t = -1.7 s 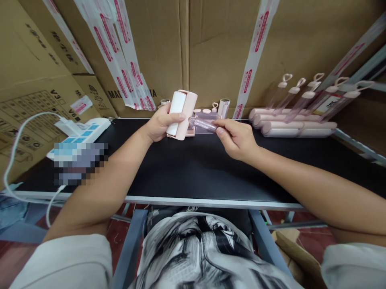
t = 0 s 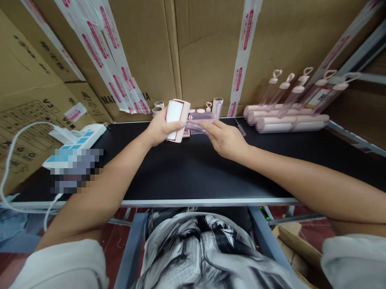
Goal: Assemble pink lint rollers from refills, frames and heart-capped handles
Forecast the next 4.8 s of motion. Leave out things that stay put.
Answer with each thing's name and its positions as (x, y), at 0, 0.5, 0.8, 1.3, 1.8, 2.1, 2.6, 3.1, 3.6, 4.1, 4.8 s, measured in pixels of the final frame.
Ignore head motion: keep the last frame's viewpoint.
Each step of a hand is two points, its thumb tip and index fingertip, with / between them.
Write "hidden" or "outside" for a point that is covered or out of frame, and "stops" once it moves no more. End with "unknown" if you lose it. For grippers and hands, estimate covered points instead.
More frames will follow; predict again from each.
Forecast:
white roller head in pink frame: (178, 120) (178, 120) (179, 120) (180, 123) (186, 137) (191, 121) (223, 88) (222, 85) (202, 131) (202, 131) (200, 136)
clear pink handle with heart cap: (200, 128) (200, 127) (200, 127) (200, 131) (201, 146) (206, 135) (224, 124) (227, 122) (218, 135) (217, 136) (216, 140)
translucent purple roller cover: (198, 132) (198, 132) (198, 132) (198, 132) (198, 132) (202, 129) (208, 126) (196, 122) (180, 117) (185, 130) (194, 135)
left hand: (188, 125)/(182, 110) (189, 124)/(182, 110) (190, 125)/(183, 110) (191, 128)/(186, 112) (196, 137)/(191, 137) (186, 113)/(188, 124) (204, 130)/(204, 124) unknown
right hand: (206, 132)/(196, 123) (207, 132)/(197, 123) (207, 133)/(198, 123) (206, 135)/(197, 126) (198, 152)/(196, 148) (202, 139)/(203, 134) (222, 107)/(222, 110) (223, 108)/(220, 107) (218, 138)/(210, 132) (218, 139)/(210, 133) (216, 142)/(209, 136)

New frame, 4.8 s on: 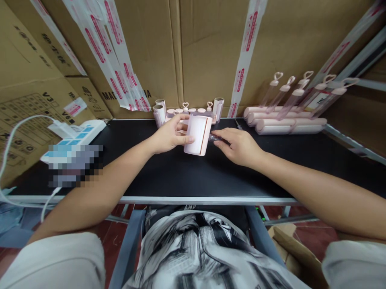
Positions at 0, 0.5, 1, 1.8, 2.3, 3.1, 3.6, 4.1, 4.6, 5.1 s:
white roller head in pink frame: (200, 135) (200, 137) (224, 105) (164, 29) (105, 112) (119, 117) stops
clear pink handle with heart cap: (216, 139) (216, 139) (224, 139) (165, 84) (82, 84) (108, 100) (111, 100) (108, 97) stops
translucent purple roller cover: (194, 134) (196, 136) (225, 101) (160, 19) (105, 116) (118, 119) stops
white refill roll: (159, 116) (159, 116) (159, 116) (159, 116) (159, 116) (159, 116) (159, 116) (160, 113) (162, 116) (163, 109)
left hand: (197, 142)/(192, 121) (198, 143)/(191, 122) (201, 124)/(196, 130) (171, 109)/(171, 108) (92, 81)/(66, 76) (111, 91)/(104, 90) (106, 83)/(89, 78) (160, 107)/(160, 105) (161, 112)/(160, 112) (158, 104)/(158, 104)
right hand: (216, 142)/(209, 136) (215, 142)/(209, 136) (216, 128)/(221, 128) (211, 140)/(212, 128) (209, 144)/(210, 131) (203, 150)/(203, 147) (203, 153)/(202, 149) (206, 151)/(203, 146) (206, 151)/(203, 145) (207, 151)/(204, 143)

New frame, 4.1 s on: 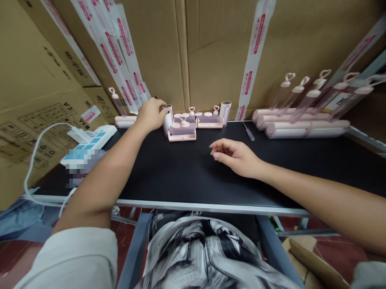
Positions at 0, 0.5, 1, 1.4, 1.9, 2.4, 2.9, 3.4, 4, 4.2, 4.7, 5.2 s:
white refill roll: (167, 120) (167, 123) (168, 116) (183, 97) (219, 141) (217, 142) (219, 141) (219, 140) (218, 141) (219, 141) (218, 144) (215, 146)
pink heart cap: (185, 121) (185, 121) (185, 121) (185, 121) (185, 121) (185, 121) (185, 121) (173, 112) (161, 139) stops
round pink end cap: (176, 125) (176, 125) (176, 125) (176, 125) (176, 125) (176, 125) (176, 125) (176, 125) (176, 125) (176, 125) (177, 123) (210, 138)
left hand: (168, 112)/(168, 110) (168, 117)/(167, 117) (165, 109)/(165, 109) (184, 93)/(180, 95) (222, 148)/(221, 137) (175, 128)/(176, 128) (178, 124)/(176, 120) (172, 115)/(173, 117) (162, 135)/(159, 137) (169, 125)/(167, 126) (179, 127)/(176, 126) (213, 144)/(207, 139)
right hand: (213, 156)/(210, 151) (213, 156)/(210, 150) (214, 156)/(211, 148) (214, 152)/(213, 140) (212, 154)/(212, 142) (212, 155)/(212, 145) (212, 153)/(213, 143) (213, 153)/(213, 143) (212, 153)/(214, 145) (212, 153)/(214, 143) (213, 155)/(213, 143) (213, 159)/(211, 147)

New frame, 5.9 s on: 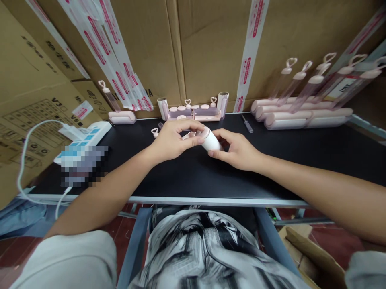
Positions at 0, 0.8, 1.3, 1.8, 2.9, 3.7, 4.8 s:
white refill roll: (210, 140) (210, 142) (210, 145) (211, 144) (217, 139) (221, 143) (214, 135)
round pink end cap: (205, 133) (204, 134) (206, 133) (209, 128) (215, 125) hidden hidden
round pink end cap: (181, 118) (181, 118) (181, 118) (181, 118) (181, 117) (225, 142) (220, 128)
left hand: (208, 141)/(206, 133) (208, 142)/(206, 134) (209, 145)/(208, 133) (208, 147)/(213, 129) (182, 121)/(178, 120) (221, 152)/(225, 144) (217, 147)/(221, 125)
right hand: (209, 154)/(206, 140) (209, 155)/(207, 142) (208, 155)/(205, 141) (208, 154)/(207, 132) (213, 131)/(215, 130) (216, 124)/(219, 138) (226, 116)/(209, 147)

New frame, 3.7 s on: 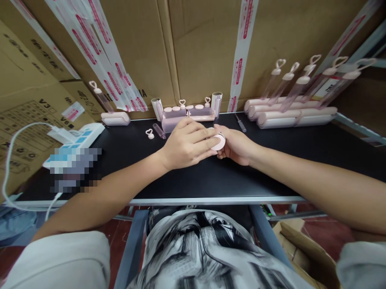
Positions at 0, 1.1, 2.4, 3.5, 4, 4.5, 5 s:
white refill roll: (215, 143) (207, 135) (201, 152) (198, 146) (204, 154) (209, 153) (213, 156)
pink roller frame: hidden hidden (177, 146) (193, 136) (198, 153) (203, 148) (202, 155)
round pink end cap: (218, 142) (213, 128) (207, 167) hidden hidden hidden hidden
left hand: (215, 152)/(218, 144) (211, 147)/(214, 125) (189, 138)/(179, 142) (197, 121)/(196, 121) (208, 150)/(219, 134) (213, 143)/(216, 135) (214, 152)/(215, 140)
right hand: (210, 124)/(213, 138) (219, 116)/(204, 147) (205, 175)/(197, 136) (221, 117)/(190, 147) (212, 129)/(198, 147) (214, 126)/(201, 143) (211, 137)/(201, 148)

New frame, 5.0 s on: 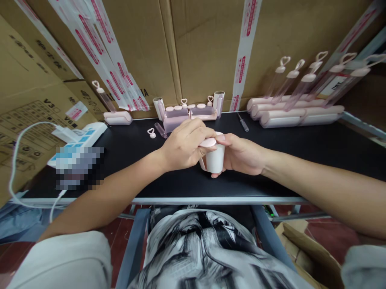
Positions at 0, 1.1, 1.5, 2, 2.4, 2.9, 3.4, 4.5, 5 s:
white refill roll: (215, 156) (207, 142) stops
pink roller frame: hidden (197, 149) (206, 150) stops
pink heart cap: (151, 133) (151, 133) (151, 133) (151, 134) (155, 130) (158, 135) (163, 149) (177, 137) (178, 136)
clear pink handle tube: (161, 130) (161, 130) (161, 130) (161, 130) (161, 131) (164, 132) (175, 164) (200, 142) (204, 138)
left hand: (216, 152)/(216, 139) (187, 111)/(189, 115) (155, 124)/(153, 126) (154, 136)/(154, 129) (159, 130)/(159, 128) (164, 133)/(164, 126) (172, 149)/(167, 146) (182, 139)/(185, 136) (188, 136)/(186, 134)
right hand: (213, 136)/(203, 147) (204, 152)/(208, 145) (211, 146)/(211, 140) (211, 142)/(210, 134) (211, 139)/(212, 131) (212, 140)/(212, 133) (206, 159)/(200, 146) (208, 153)/(205, 145) (213, 145)/(210, 136)

